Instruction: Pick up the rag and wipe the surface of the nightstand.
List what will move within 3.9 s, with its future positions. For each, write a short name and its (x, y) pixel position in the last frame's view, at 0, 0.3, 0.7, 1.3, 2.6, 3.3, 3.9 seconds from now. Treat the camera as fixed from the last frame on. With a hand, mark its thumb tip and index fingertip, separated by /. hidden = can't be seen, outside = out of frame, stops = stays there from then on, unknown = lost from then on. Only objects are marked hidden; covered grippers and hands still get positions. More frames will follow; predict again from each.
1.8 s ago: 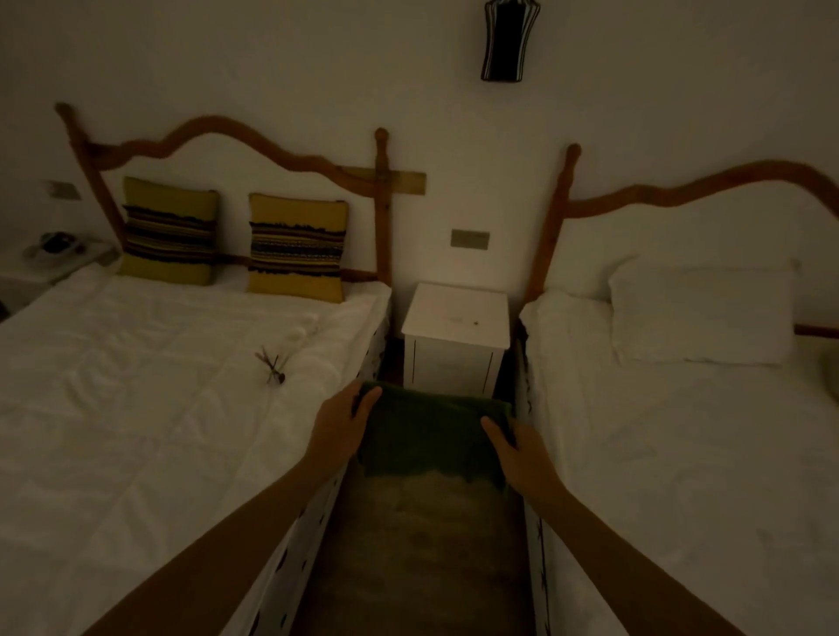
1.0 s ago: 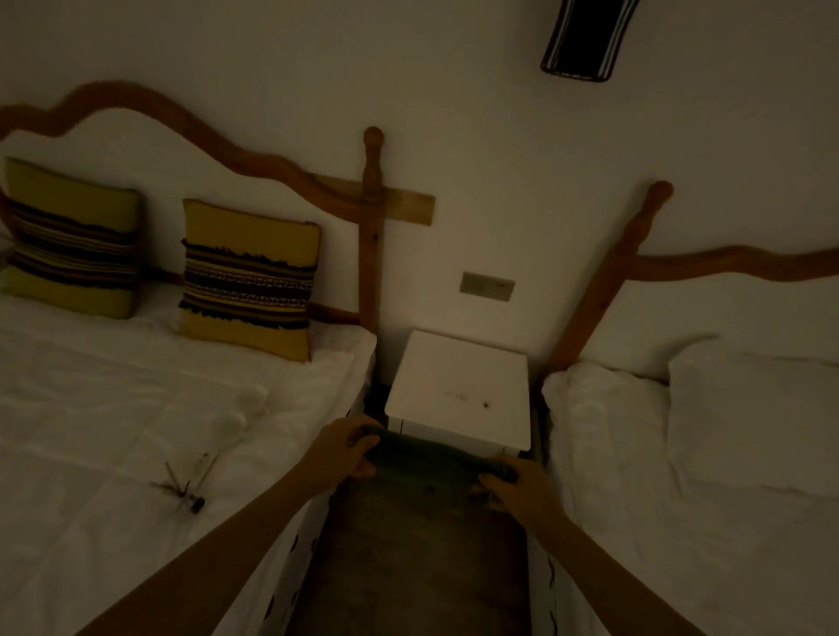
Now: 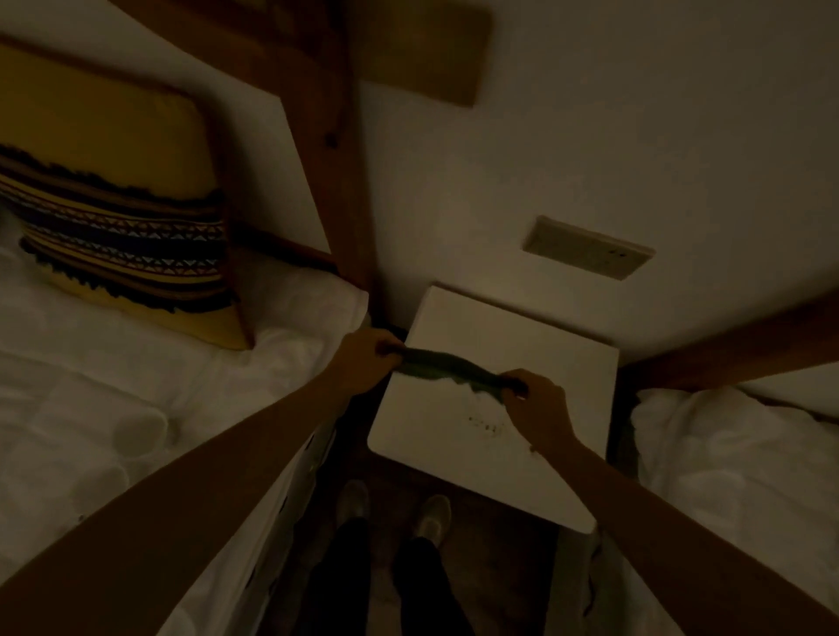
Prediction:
dark green rag: (452, 370) (441, 395) (429, 412) (453, 330) (517, 353) (492, 460) (557, 369)
left hand: (397, 355)/(401, 349) (381, 420)/(389, 408) (371, 425)/(379, 423) (397, 359)/(395, 346) (460, 382)/(460, 348) (471, 376)/(468, 348) (485, 394)/(471, 351)
right hand: (507, 387)/(497, 382) (479, 440)/(480, 422) (427, 448)/(423, 421) (417, 347)/(411, 325) (489, 357)/(485, 336) (456, 466)/(452, 441) (532, 359)/(534, 338)

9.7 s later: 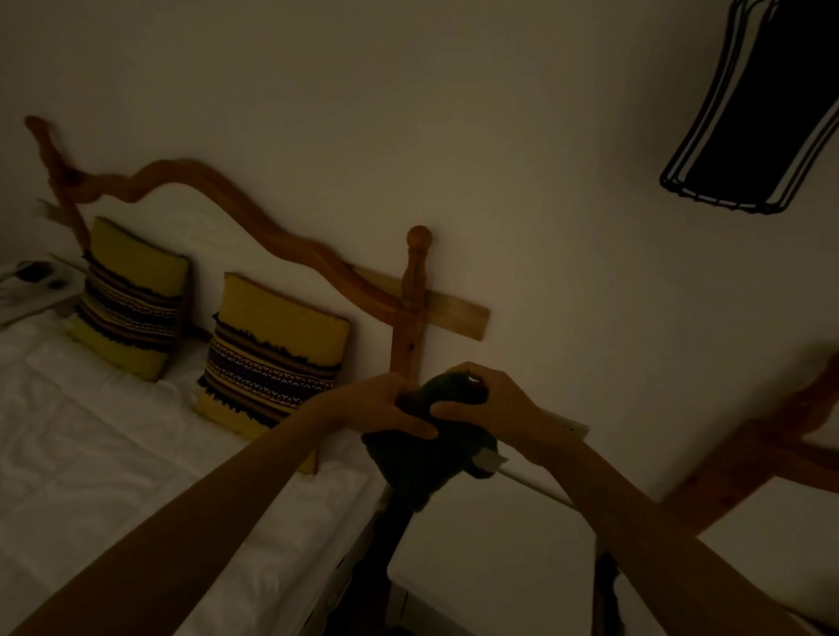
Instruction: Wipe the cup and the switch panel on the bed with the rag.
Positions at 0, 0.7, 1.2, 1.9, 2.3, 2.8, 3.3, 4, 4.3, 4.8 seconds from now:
dark green rag: (430, 443) (432, 412) (428, 393) (407, 397) (364, 380) (326, 420) (304, 475) (316, 472) (289, 411) (235, 204)
white cup: (230, 523) (230, 523) (230, 523) (230, 523) (230, 523) (230, 523) (230, 523) (231, 501) (242, 416) (193, 214)
left hand: (437, 431)/(437, 421) (428, 397)/(431, 387) (390, 382)/(410, 377) (389, 406)/(392, 380) (347, 391)/(343, 373) (308, 441)/(298, 442) (241, 509)/(215, 507) (251, 518)/(218, 491) (254, 421)/(222, 406) (204, 183)/(216, 201)
right hand: (429, 405)/(437, 383) (445, 402)/(444, 394) (467, 407)/(450, 406) (410, 407)/(426, 373) (370, 380)/(365, 375) (325, 408)/(341, 404) (301, 466)/(306, 459) (313, 461)/(322, 455) (288, 402)/(286, 390) (217, 197)/(233, 188)

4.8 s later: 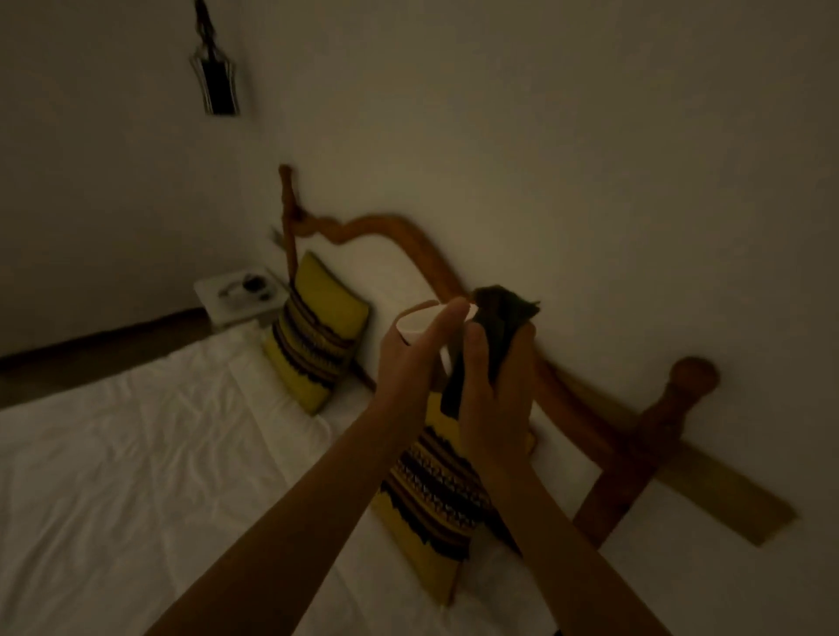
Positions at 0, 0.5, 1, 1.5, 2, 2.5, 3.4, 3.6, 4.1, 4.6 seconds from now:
dark green rag: (492, 334) (497, 209) (463, 160) (469, 140) (520, 135) (560, 81) (491, 91) (474, 105) (444, 130) (467, 157)
white cup: (437, 344) (455, 213) (419, 178) (417, 105) (479, 63) (496, 58) (416, 53) (395, 82) (394, 65) (403, 90)
left hand: (463, 306)/(459, 314) (472, 137)/(486, 172) (391, 112)/(442, 133) (382, 8)/(403, 56) outside outside outside/(463, 24) outside/(439, 60) outside/(435, 29) outside/(452, 56)
right hand: (475, 328)/(488, 305) (519, 128)/(492, 138) (478, 76)/(459, 75) (501, 59)/(440, 61) (565, 26)/(537, 70) outside outside/(502, 12) outside/(476, 46) (484, 21)/(440, 86) (529, 48)/(483, 76)

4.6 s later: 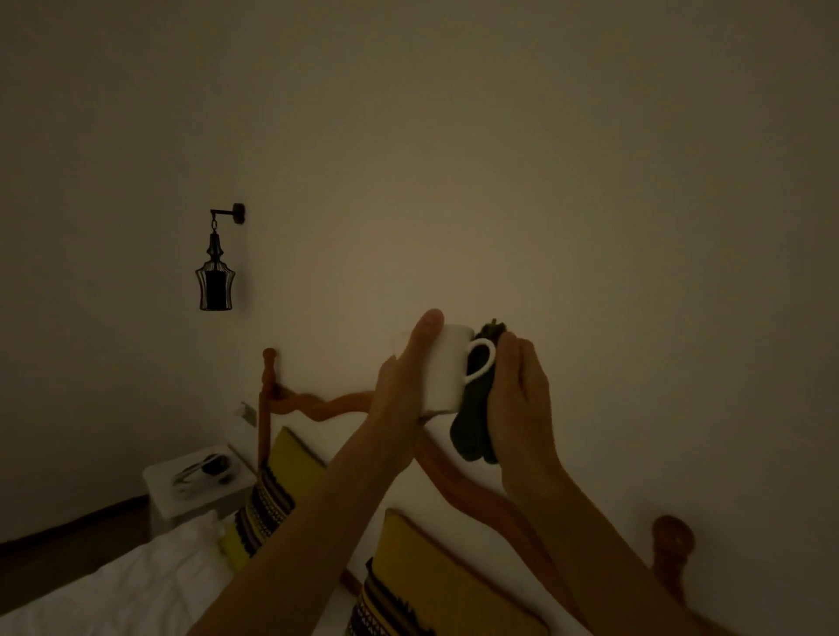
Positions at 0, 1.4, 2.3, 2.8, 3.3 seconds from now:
dark green rag: (476, 397) (424, 380) (396, 377) (424, 380) (411, 474)
white cup: (439, 368) (388, 357) (356, 365) (348, 407) (360, 380)
left hand: (441, 317)/(457, 336) (359, 315)/(392, 330) (348, 326)/(379, 332) (299, 363)/(356, 374) (317, 339)/(379, 349)
right hand: (506, 341)/(480, 351) (430, 313)/(423, 326) (404, 313)/(403, 323) (413, 319)/(406, 346) (417, 416)/(406, 412)

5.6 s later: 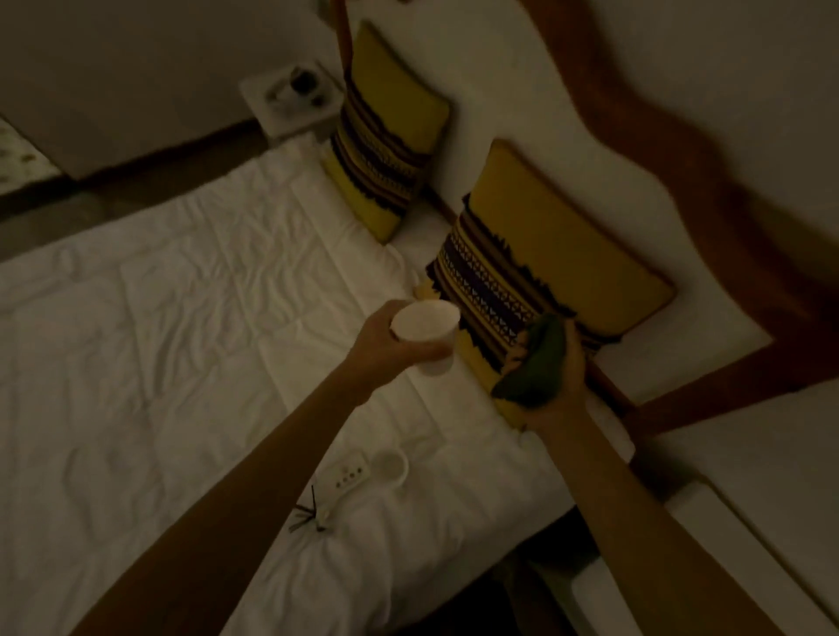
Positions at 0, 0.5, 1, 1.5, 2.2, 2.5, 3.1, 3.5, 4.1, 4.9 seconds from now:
dark green rag: (535, 363) (500, 444) (481, 441) (452, 440) (506, 93) hidden hidden hidden hidden hidden
white cup: (427, 334) (441, 429) (435, 440) (435, 440) hidden hidden hidden hidden hidden hidden
white cup: (389, 468) (389, 468) (389, 468) (386, 461) (406, 115) hidden hidden hidden hidden hidden
left hand: (449, 349)/(424, 314) (450, 454)/(434, 413) (438, 473)/(410, 414) (409, 479)/(377, 446) (448, 60)/(420, 58) unknown
right hand: (554, 327)/(526, 340) (510, 412)/(492, 422) (492, 410)/(474, 418) (462, 401)/(447, 414) (485, 31)/outside unknown

